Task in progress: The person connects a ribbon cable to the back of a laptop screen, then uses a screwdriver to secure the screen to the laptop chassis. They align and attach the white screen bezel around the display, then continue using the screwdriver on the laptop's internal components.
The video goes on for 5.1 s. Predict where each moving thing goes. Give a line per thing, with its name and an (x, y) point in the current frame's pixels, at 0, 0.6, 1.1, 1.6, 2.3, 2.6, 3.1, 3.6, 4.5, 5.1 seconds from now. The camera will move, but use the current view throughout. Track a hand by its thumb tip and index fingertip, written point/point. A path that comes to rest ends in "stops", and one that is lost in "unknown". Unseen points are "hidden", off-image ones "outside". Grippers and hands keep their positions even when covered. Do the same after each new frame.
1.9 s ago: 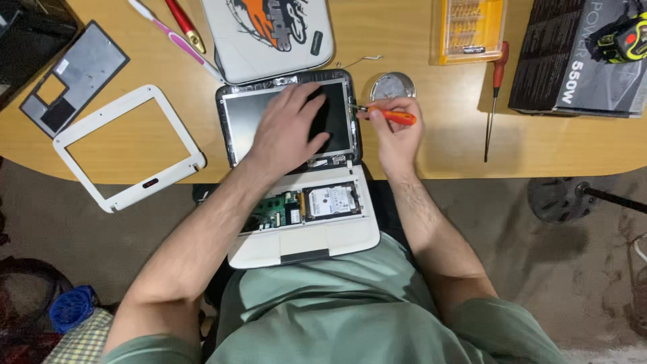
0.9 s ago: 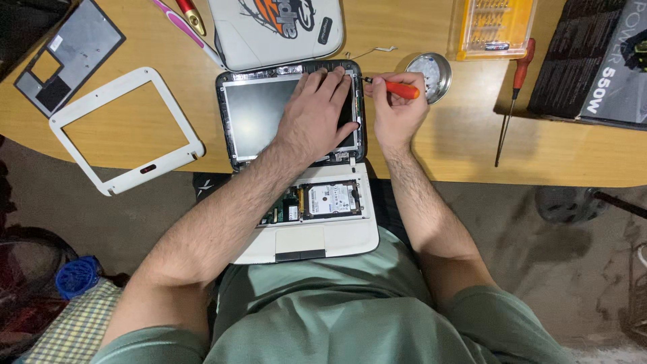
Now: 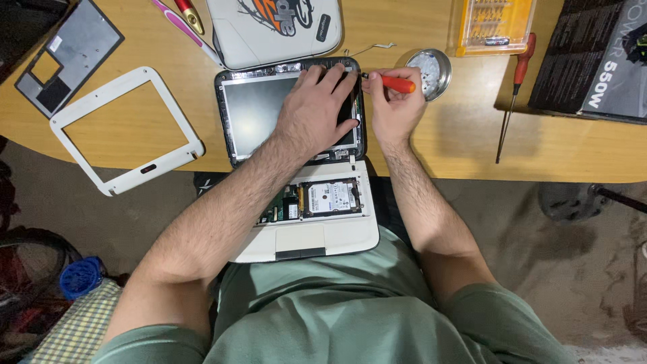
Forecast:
orange-handled precision screwdriver: (390, 82) (394, 85) (387, 67) (382, 66) hidden hidden hidden (367, 63) hidden hidden
right hand: (375, 78)/(386, 81) (380, 82)/(403, 76) (379, 73)/(393, 61) (373, 75)/(385, 60) (360, 66)/(367, 64) (362, 73)/(375, 62) (357, 54)/(382, 69) (373, 66)/(380, 54) (369, 64)/(379, 69) (363, 69)/(374, 64)

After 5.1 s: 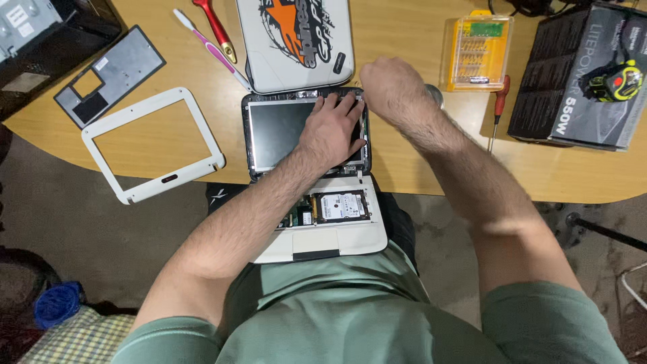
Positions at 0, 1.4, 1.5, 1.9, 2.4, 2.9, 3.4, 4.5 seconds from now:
orange-handled precision screwdriver: hidden (139, 111) (135, 107) (124, 97) (180, 95) (315, 139) (334, 147) (317, 162)
left hand: (368, 146)/(366, 101) (248, 191)/(259, 180) (248, 191)/(262, 181) (250, 192)/(255, 182) (249, 190)/(257, 186) (276, 167)/(266, 148) (288, 163)/(285, 165) (289, 173)/(284, 170)
right hand: (369, 97)/(377, 93) (137, 114)/(127, 110) (132, 110)/(121, 105) (122, 100)/(113, 94) (176, 102)/(176, 96) (308, 148)/(311, 139) (325, 157)/(328, 149) (303, 179)/(305, 168)

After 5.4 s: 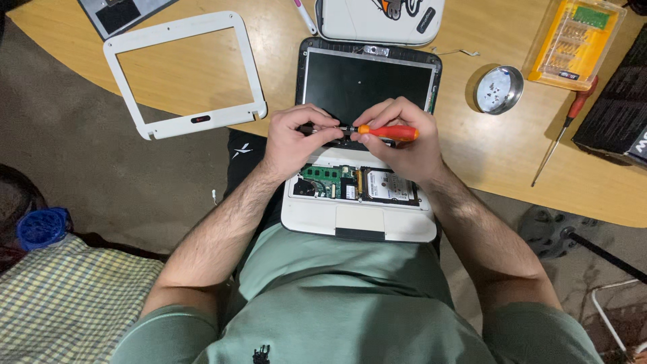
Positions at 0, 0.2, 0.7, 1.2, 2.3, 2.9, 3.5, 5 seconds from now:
orange-handled precision screwdriver: (382, 131) (382, 132) (379, 134) (363, 76) (326, 30) (316, 26) hidden hidden
left hand: (343, 136)/(339, 129) (343, 137)/(339, 130) (343, 137)/(339, 130) (297, 85)/(295, 72) (311, 65)/(297, 58) (310, 70)/(307, 61) (305, 74)/(305, 67) (309, 67)/(298, 67)
right hand: (360, 142)/(367, 133) (360, 143)/(368, 135) (359, 145)/(366, 138) (343, 85)/(358, 76) (315, 45)/(326, 29) (312, 45)/(313, 21) (300, 31)/(310, 23) (305, 44)/(293, 19)

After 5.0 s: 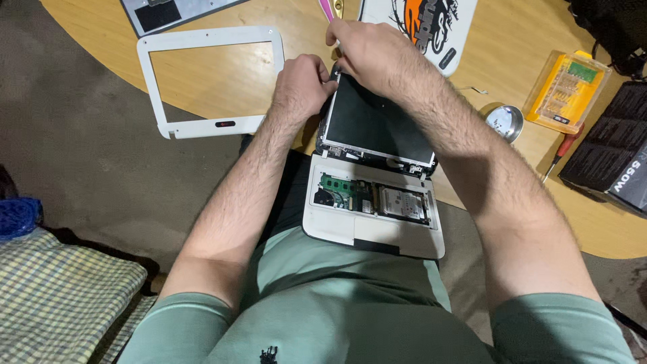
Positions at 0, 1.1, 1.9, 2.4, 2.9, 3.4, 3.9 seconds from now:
right hand: (341, 68)/(334, 45) (341, 65)/(347, 47) (347, 62)/(357, 58) (330, 48)/(354, 52) (338, 60)/(354, 48) (340, 72)/(355, 60) (349, 63)/(350, 58)

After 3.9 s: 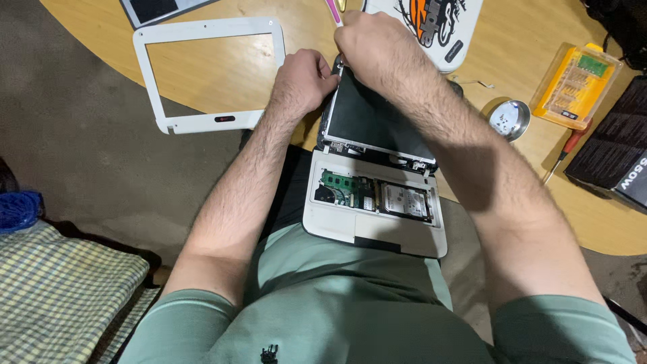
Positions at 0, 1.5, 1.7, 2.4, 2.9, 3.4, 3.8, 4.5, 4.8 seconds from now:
orange-handled precision screwdriver: hidden (452, 146) (483, 162) (527, 217) (515, 217) (521, 207) (526, 207) (518, 207) (525, 211)
left hand: (339, 82)/(329, 83) (388, 106)/(385, 105) (431, 144)/(433, 142) (454, 179)/(455, 179) (450, 179)/(449, 178) (448, 179)/(450, 177) (457, 183)/(459, 178) (449, 188)/(449, 180) (449, 192)/(451, 178)
right hand: (352, 56)/(353, 52) (446, 148)/(453, 143) (483, 162)/(480, 159) (518, 215)/(526, 213) (499, 213)/(520, 212) (509, 200)/(521, 202) (524, 203)/(527, 203) (512, 201)/(523, 203) (520, 207)/(530, 206)

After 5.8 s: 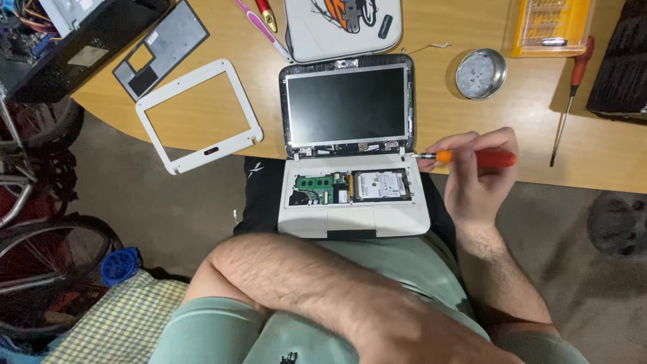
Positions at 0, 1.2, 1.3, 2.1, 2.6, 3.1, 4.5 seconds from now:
orange-handled precision screwdriver: (468, 158) (442, 129) (442, 129) (437, 131) (436, 132) (433, 136) hidden
left hand: outside/(494, 363) (390, 144)/(397, 141) (390, 144)/(396, 140) (390, 141)/(398, 138) (389, 143)/(399, 141) (390, 144)/(398, 142) (397, 144)/(404, 138)
right hand: (469, 147)/(468, 154) (428, 132)/(443, 128) (426, 132)/(441, 128) (423, 134)/(438, 128) (422, 134)/(437, 129) (418, 139)/(431, 133) (418, 139)/(424, 136)

